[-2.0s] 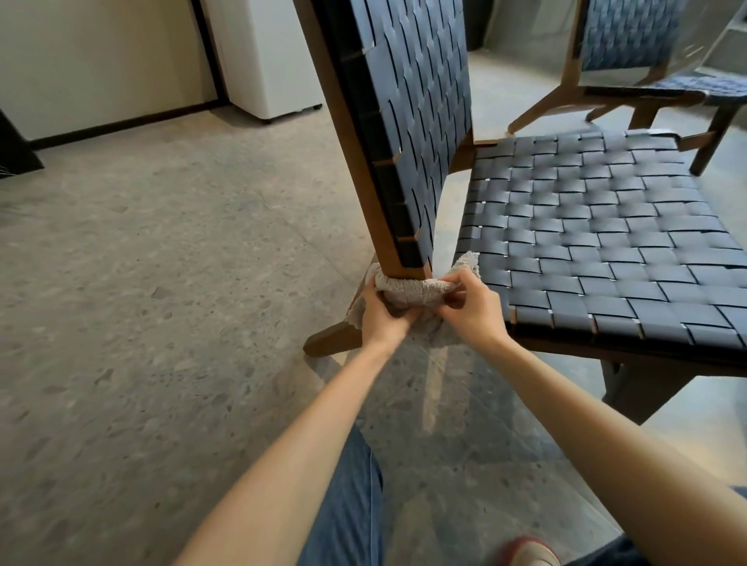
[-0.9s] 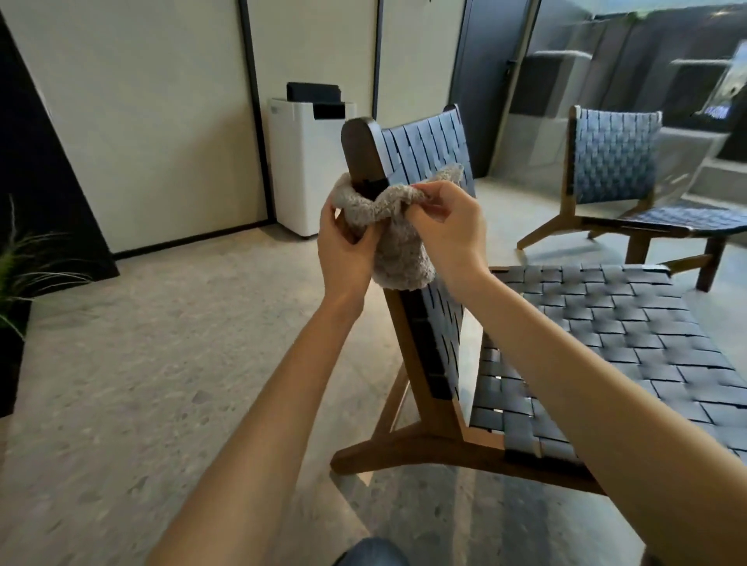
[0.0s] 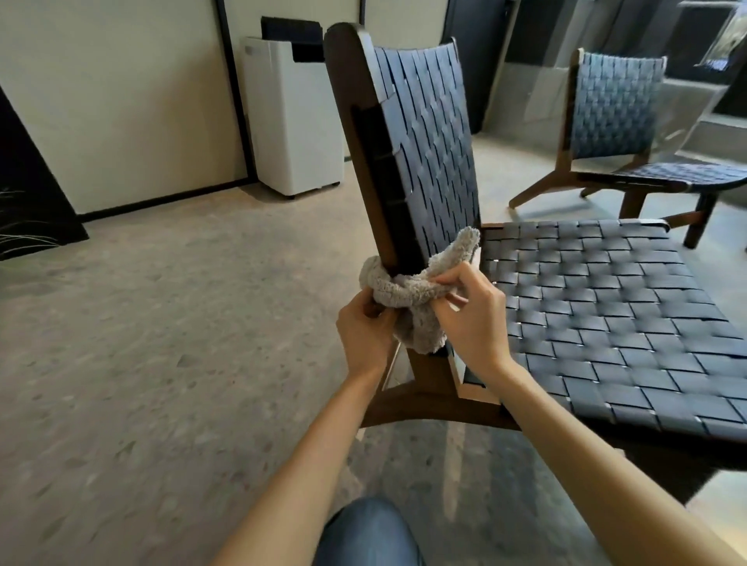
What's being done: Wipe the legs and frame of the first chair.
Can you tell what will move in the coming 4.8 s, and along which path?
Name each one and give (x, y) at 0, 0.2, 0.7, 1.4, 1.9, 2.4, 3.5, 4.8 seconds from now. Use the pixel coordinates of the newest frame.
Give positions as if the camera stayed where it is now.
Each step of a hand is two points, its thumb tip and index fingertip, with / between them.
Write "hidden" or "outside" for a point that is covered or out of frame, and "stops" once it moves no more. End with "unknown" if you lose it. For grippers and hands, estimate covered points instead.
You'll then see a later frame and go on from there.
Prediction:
gray fluffy cleaning cloth: (417, 294) (432, 339) (441, 388) (434, 407) (374, 415) (359, 422) (407, 401) (486, 406)
left hand: (398, 299)/(399, 296) (412, 347)/(412, 338) (413, 394)/(419, 396) (417, 398)/(424, 389) (356, 415)/(366, 389) (348, 418)/(353, 404) (412, 415)/(400, 379) (485, 425)/(468, 421)
right hand: (432, 294)/(436, 286) (447, 342)/(454, 337) (465, 402)/(464, 394) (437, 417)/(442, 409) (370, 428)/(377, 422) (371, 425)/(370, 427) (430, 422)/(429, 421) (506, 408)/(488, 390)

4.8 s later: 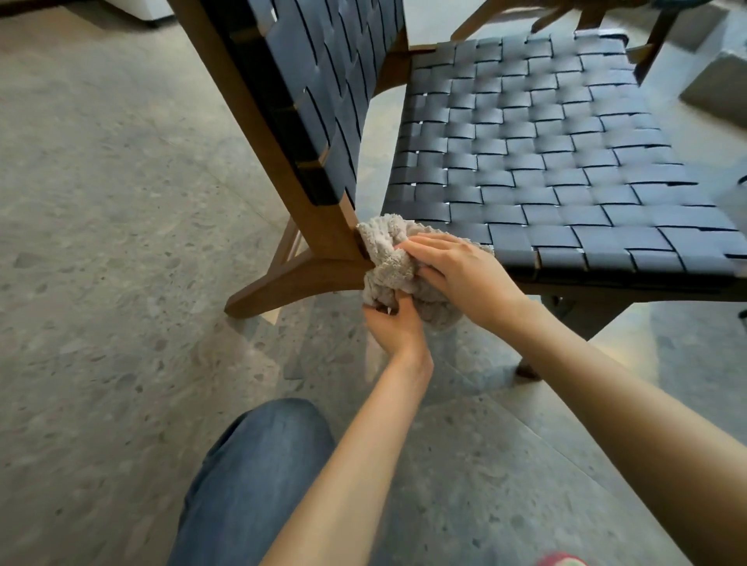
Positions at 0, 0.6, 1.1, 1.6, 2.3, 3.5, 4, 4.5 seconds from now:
gray fluffy cleaning cloth: (399, 266) (468, 273) (623, 282) (707, 290) (592, 374) (578, 338) (545, 381) (590, 327)
left hand: (400, 287)/(382, 286) (468, 291)/(443, 280) (619, 294)/(575, 280) (734, 321)/(633, 288) (549, 340)/(544, 337) (568, 330)/(553, 315) (538, 367)/(529, 363) (582, 312)/(566, 298)
right hand: (420, 264)/(401, 245) (506, 269)/(478, 257) (671, 284)/(655, 257) outside (616, 382)/(630, 378) (594, 332)/(594, 329) (553, 368)/(555, 362) (608, 316)/(612, 298)

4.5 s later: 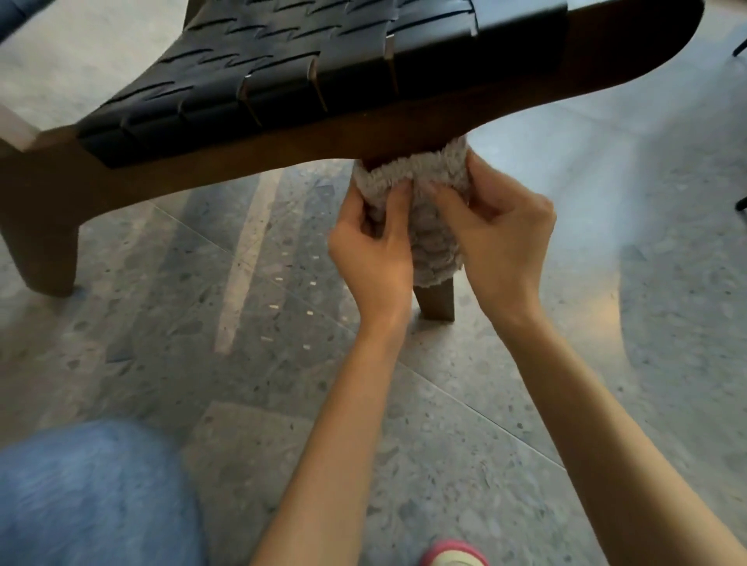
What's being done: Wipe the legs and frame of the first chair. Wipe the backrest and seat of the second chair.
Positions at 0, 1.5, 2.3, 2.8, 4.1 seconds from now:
gray fluffy cleaning cloth: (420, 210) (400, 332) hidden hidden hidden
left hand: (397, 185)/(382, 173) (380, 277)/(385, 287) unknown
right hand: (432, 181)/(446, 156) (401, 278)/(411, 273) unknown

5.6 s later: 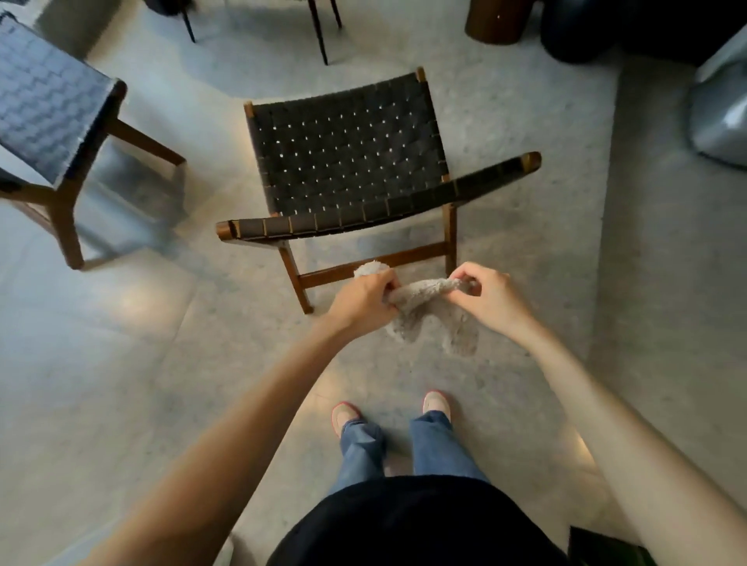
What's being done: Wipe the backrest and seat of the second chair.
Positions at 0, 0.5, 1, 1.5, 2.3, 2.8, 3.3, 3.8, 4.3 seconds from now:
gray fluffy cleaning cloth: (425, 303) (457, 293) (425, 272) (457, 221) (451, 194) (477, 188) (461, 191) (443, 205) (451, 197)
left hand: (394, 305)/(398, 290) (447, 283)/(453, 277) (417, 243)/(418, 242) (410, 233)/(410, 214) (399, 228)/(409, 210) (395, 226)/(408, 209) (392, 224)/(407, 206) stops
right hand: (441, 292)/(450, 289) (466, 298)/(460, 263) (423, 266)/(424, 253) (459, 221)/(471, 213) (447, 202)/(450, 182) (463, 187)/(473, 172) (452, 194)/(457, 178) (436, 207)/(440, 190) (434, 192)/(449, 183)

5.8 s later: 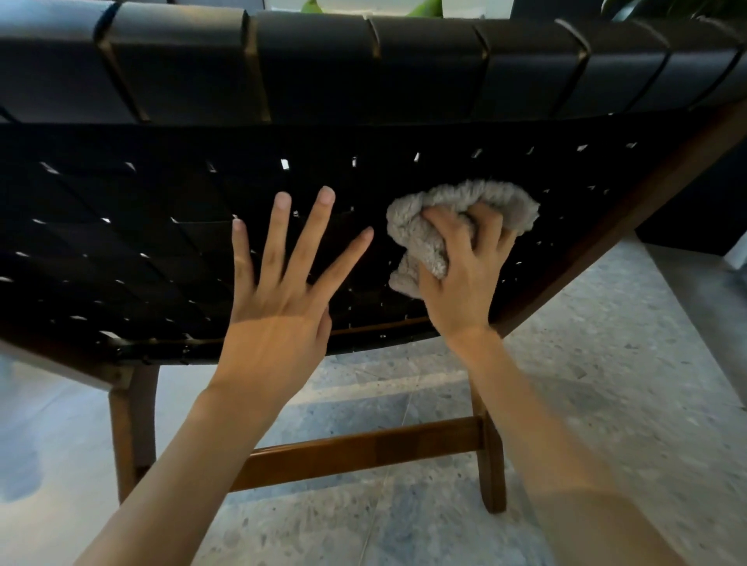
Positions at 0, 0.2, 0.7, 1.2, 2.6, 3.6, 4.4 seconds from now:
gray fluffy cleaning cloth: (449, 229) (412, 308) (455, 253) (398, 280) (372, 323) (350, 282) (303, 197)
left hand: (314, 292)/(359, 221) (314, 296)/(362, 224) (295, 297)/(333, 214) (297, 313)/(326, 234) (276, 305)/(310, 230) (264, 298)/(269, 213) (221, 299)/(210, 205)
right hand: (420, 239)/(429, 207) (397, 322)/(394, 287) (427, 256)/(450, 222) (379, 291)/(378, 254) (366, 340)/(349, 316) (338, 301)/(326, 269) (281, 208)/(294, 131)

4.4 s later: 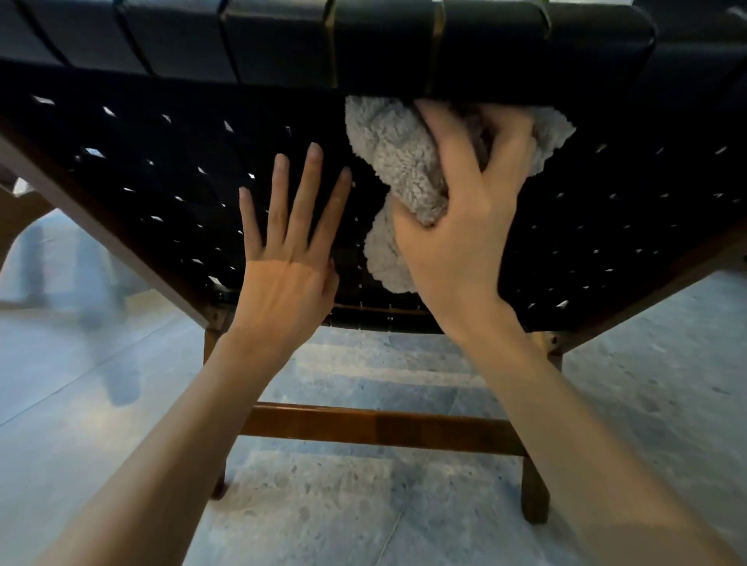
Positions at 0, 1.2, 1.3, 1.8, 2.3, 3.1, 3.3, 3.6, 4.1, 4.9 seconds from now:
gray fluffy cleaning cloth: (426, 169) (378, 184) (368, 175) (360, 279) (352, 301) (339, 269) (352, 305) (321, 294) (268, 163) (325, 302)
left hand: (323, 258)/(335, 172) (252, 260)/(260, 158) (249, 260)/(260, 157) (253, 260)/(248, 164) (236, 258)/(237, 161) (233, 261)/(220, 162) (229, 258)/(218, 162) (217, 259)/(198, 164) (170, 265)/(139, 165) (141, 254)/(67, 171)
right hand: (403, 178)/(431, 109) (371, 188)/(382, 123) (358, 176)/(371, 107) (362, 284)/(341, 265) (348, 297)/(343, 266) (334, 272)/(315, 256) (344, 315)/(329, 298) (322, 300)/(311, 268) (258, 188)/(218, 137) (309, 307)/(280, 294)

